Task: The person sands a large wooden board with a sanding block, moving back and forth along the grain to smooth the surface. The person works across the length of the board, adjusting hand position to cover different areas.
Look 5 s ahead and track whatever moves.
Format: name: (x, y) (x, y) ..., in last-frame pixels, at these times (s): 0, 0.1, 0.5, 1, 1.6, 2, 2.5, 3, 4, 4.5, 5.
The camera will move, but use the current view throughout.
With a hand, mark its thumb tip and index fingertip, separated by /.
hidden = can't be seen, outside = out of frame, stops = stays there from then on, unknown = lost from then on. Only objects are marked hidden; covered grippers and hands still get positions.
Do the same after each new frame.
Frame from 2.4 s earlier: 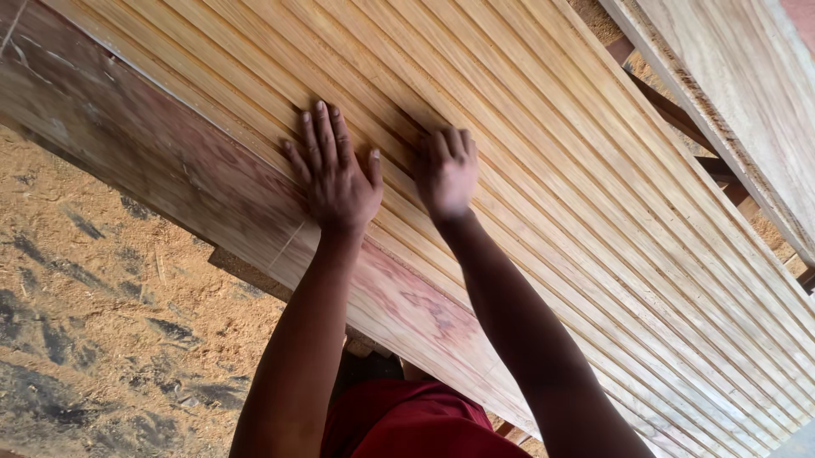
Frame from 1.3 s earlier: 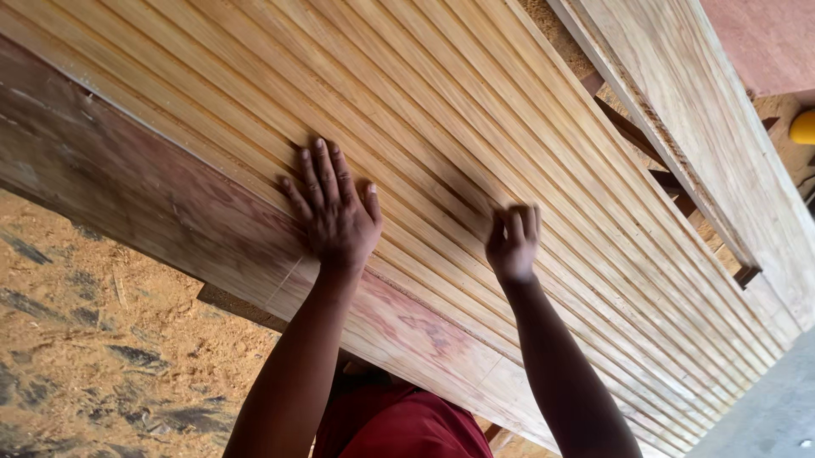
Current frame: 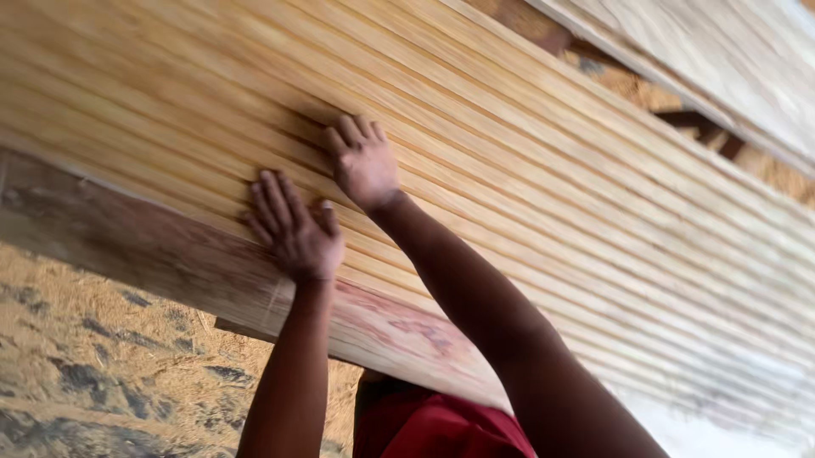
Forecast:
small thin sanding block: (327, 132) (379, 156) (458, 204) (591, 274) (627, 274) (589, 237) (387, 138) (353, 118) (533, 210) (614, 224) (565, 320)
left hand: (324, 197)/(277, 170) (326, 198)/(280, 172) (321, 199)/(274, 171) (327, 202)/(281, 174) (330, 194)/(282, 166) (326, 197)/(280, 170) (323, 200)/(275, 174) (324, 198)/(275, 170) (324, 200)/(278, 172) (463, 216)/(431, 172) (453, 265)/(432, 224)
right hand: (354, 162)/(346, 138) (390, 185)/(389, 166) (462, 212)/(461, 200) (577, 265)/(581, 267) (616, 271)/(619, 270) (593, 247)/(596, 243) (413, 168)/(403, 145) (379, 141)/(370, 122) (530, 220)/(530, 212) (613, 223)/(613, 222) (562, 318)/(563, 320)

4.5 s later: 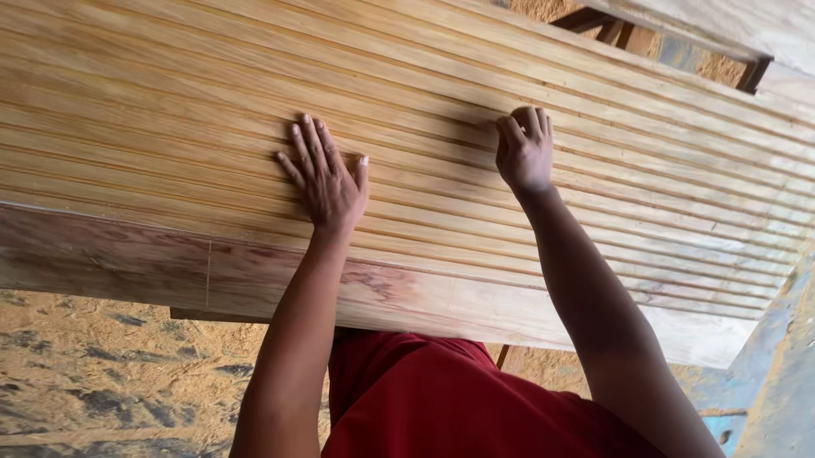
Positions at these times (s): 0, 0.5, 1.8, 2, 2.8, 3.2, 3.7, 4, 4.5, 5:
small thin sanding block: (499, 122) (477, 228) (265, 236) (302, 249) (201, 224) (267, 253) (205, 236) (118, 207) (60, 187) (65, 198)
left hand: (359, 153)/(310, 117) (365, 204)/(329, 168) (206, 262)/(174, 246) (199, 269)/(164, 259) (190, 266)/(152, 261) (202, 265)/(159, 260) (204, 274)/(164, 262) (211, 276)/(168, 260) (211, 272)/(156, 259) (219, 273)/(167, 259)
right hand: (499, 121)/(497, 120) (474, 227)/(476, 229) (285, 259)/(283, 255) (298, 262)/(299, 261) (211, 244)/(209, 238) (264, 259)/(262, 261) (209, 252)/(210, 252) (142, 230)/(120, 226) (89, 212)/(66, 201) (71, 219)/(68, 215)

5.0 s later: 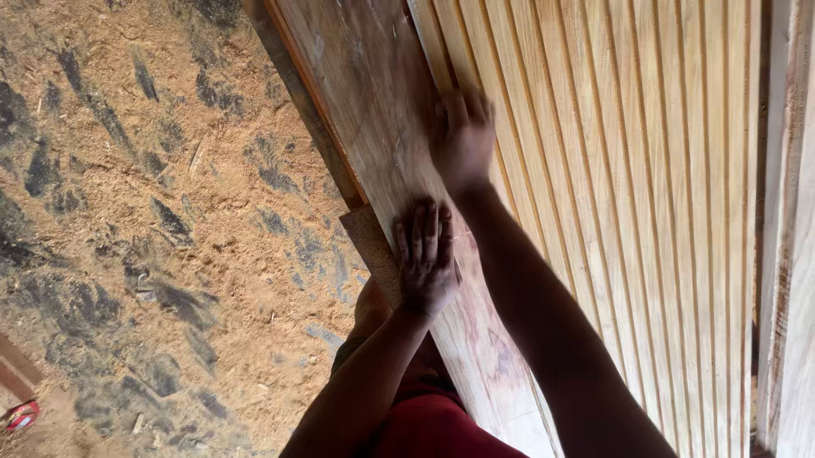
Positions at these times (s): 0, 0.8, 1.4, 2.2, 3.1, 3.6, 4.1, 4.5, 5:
small thin sanding block: (456, 94) (465, 142) (497, 233) (499, 253) (527, 329) (522, 305) (522, 306) (507, 239) (503, 232)
left hand: (444, 253)/(443, 211) (447, 252)/(444, 212) (447, 251)/(449, 214) (438, 246)/(450, 211) (443, 249)/(456, 216) (445, 252)/(453, 216) (448, 251)/(458, 218) (463, 253)/(466, 220) (461, 254)/(461, 223)
right hand: (432, 105)/(435, 101) (448, 138)/(448, 131) (479, 226)/(479, 227) (483, 263)/(493, 257) (510, 327)/(512, 329) (498, 301)/(504, 301) (502, 308)/(506, 303) (488, 269)/(498, 256) (481, 263)/(491, 255)

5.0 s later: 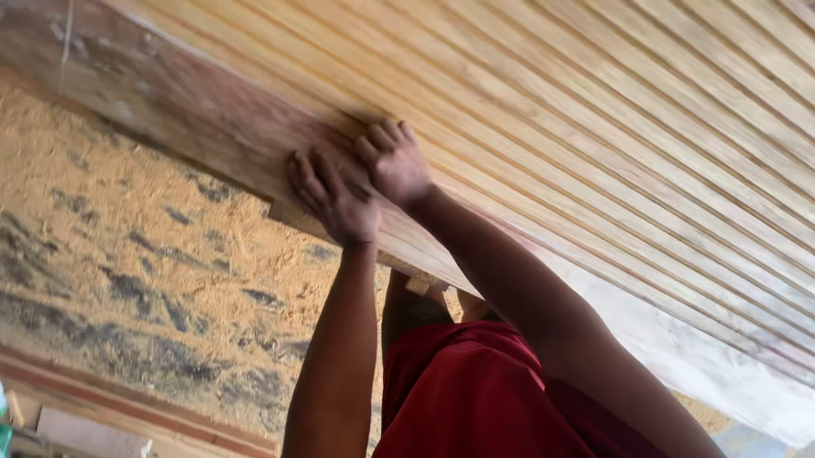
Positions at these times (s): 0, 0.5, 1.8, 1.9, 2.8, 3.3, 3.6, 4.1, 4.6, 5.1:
small thin sanding block: (367, 130) (522, 214) (549, 232) (568, 240) (588, 256) (605, 270) (569, 252) (561, 255) (587, 265) (604, 273)
left hand: (354, 176)/(318, 151) (347, 171)/(321, 138) (542, 241)/(544, 242) (553, 247)/(552, 249) (565, 265)/(571, 264) (587, 270)/(587, 273) (566, 281)/(572, 265) (554, 283)/(561, 267) (575, 278)/(581, 279) (590, 284)/(592, 284)
right hand: (375, 170)/(373, 156) (513, 234)/(515, 218) (621, 298)/(641, 317) (620, 298)/(640, 317) (612, 300)/(633, 318) (615, 301)/(635, 320) (615, 302)/(637, 319) (611, 303)/(631, 318) (613, 314)/(635, 319) (617, 312)/(642, 318)

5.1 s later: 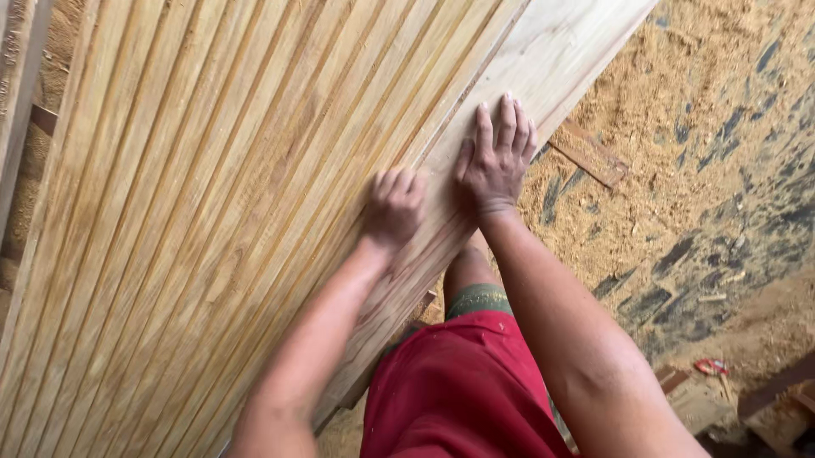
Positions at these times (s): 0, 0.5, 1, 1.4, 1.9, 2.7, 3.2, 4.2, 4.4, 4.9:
small thin sanding block: (409, 172) (427, 155) (473, 73) (425, 128) (432, 137) (396, 189) (457, 111) (457, 91) (432, 142) (441, 109)
left hand: (420, 189)/(420, 187) (429, 178)/(432, 169) (476, 102)/(478, 97) (430, 151)/(433, 150) (436, 151)/(439, 149) (412, 205)/(406, 196) (460, 132)/(454, 128) (471, 117)/(470, 107) (455, 136)/(457, 125) (456, 114)/(460, 109)
right hand: (472, 139)/(486, 105) (473, 143)/(486, 111) (476, 147)/(493, 111) (471, 140)/(491, 107) (471, 144)/(490, 112) (470, 145)/(490, 114) (472, 146)/(491, 116) (472, 156)/(486, 123) (471, 150)/(489, 116) (472, 144)/(491, 111)

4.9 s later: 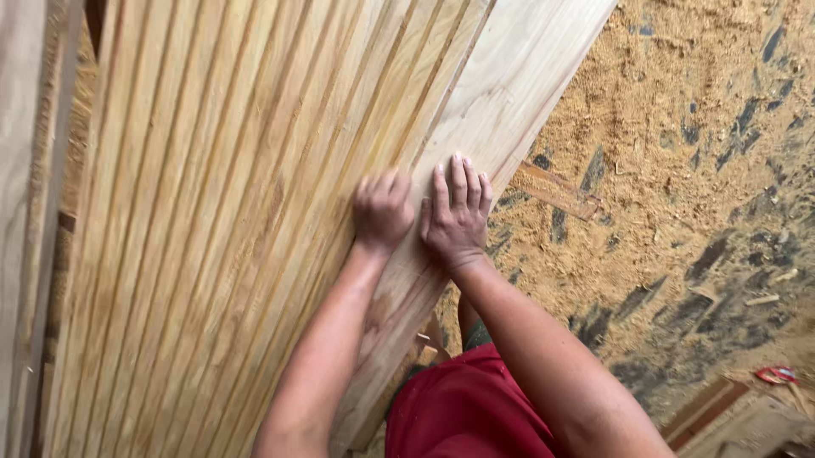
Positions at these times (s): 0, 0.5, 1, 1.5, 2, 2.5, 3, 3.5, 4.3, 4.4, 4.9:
small thin sanding block: (396, 172) (414, 136) (413, 138) (410, 194) (410, 194) (420, 200) (407, 189) (432, 137) (467, 86) (496, 31) (483, 52)
left hand: (408, 177)/(412, 172) (418, 155)/(421, 156) (420, 161)/(420, 160) (400, 216)/(370, 202) unknown
right hand: (430, 201)/(442, 169) (431, 198)/(443, 165) (431, 200)/(443, 171) (423, 202)/(425, 162) (442, 177)/(417, 167) (448, 178)/(420, 164) (431, 183)/(414, 184) (445, 122)/(442, 131) (476, 81)/(463, 93) (496, 29)/(492, 39) (484, 53)/(480, 58)

